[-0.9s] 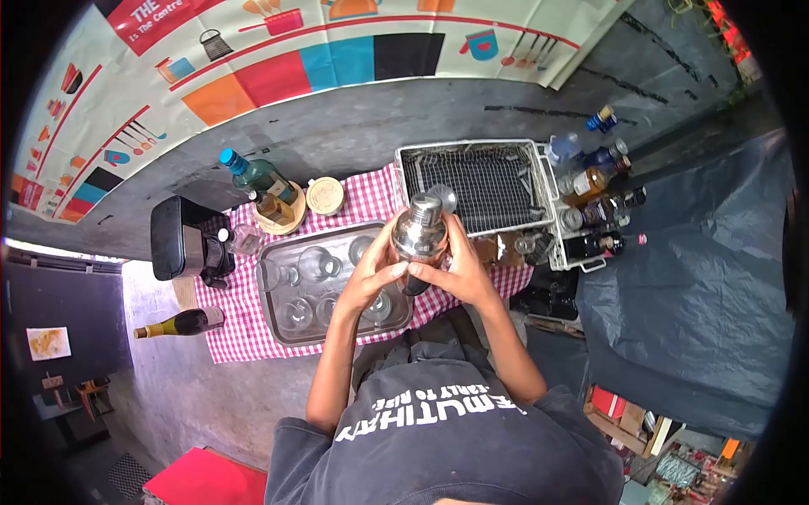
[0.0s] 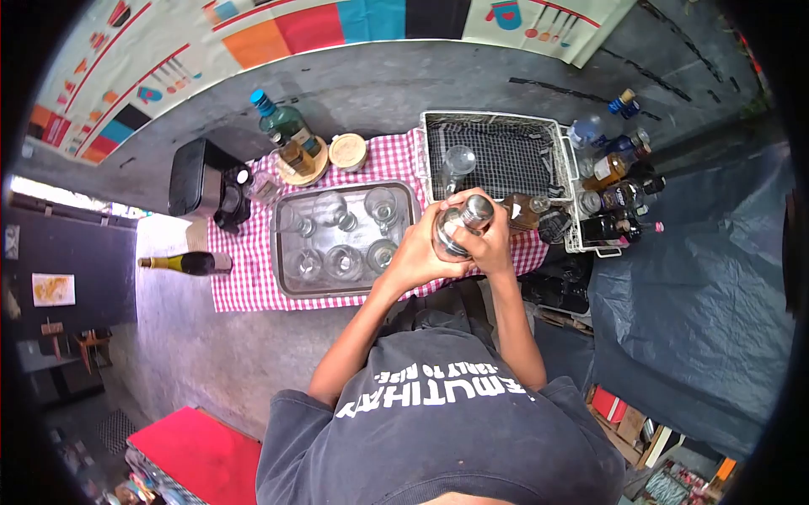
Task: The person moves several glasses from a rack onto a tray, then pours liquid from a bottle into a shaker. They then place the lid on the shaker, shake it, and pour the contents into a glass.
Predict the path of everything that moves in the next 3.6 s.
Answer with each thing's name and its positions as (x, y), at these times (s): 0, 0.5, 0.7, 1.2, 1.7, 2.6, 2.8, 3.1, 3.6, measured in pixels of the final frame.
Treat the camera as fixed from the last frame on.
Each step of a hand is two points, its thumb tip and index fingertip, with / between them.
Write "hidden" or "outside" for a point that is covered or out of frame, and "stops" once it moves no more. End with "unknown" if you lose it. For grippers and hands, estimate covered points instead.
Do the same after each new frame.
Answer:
steel cocktail shaker cup: (449, 240) (453, 245) (453, 246) (451, 236) (468, 239) (528, 244) stops
steel domed shaker lid: (468, 218) (468, 223) (468, 221) (473, 204) (553, 206) (552, 213) (551, 213) (547, 221) (534, 224)
left hand: (468, 264)/(448, 203) (472, 270)/(458, 213) (471, 272)/(469, 225) (465, 266)/(455, 208) (476, 268)/(475, 210) (546, 267)/(514, 214) (548, 265)/(510, 215) stops
right hand: (453, 228)/(455, 206) (457, 227)/(454, 211) (465, 228)/(450, 213) (474, 209)/(456, 193) (569, 221)/(555, 178) (544, 219)/(557, 205) (543, 222)/(551, 207) (540, 229)/(550, 211) (528, 230)/(539, 215)

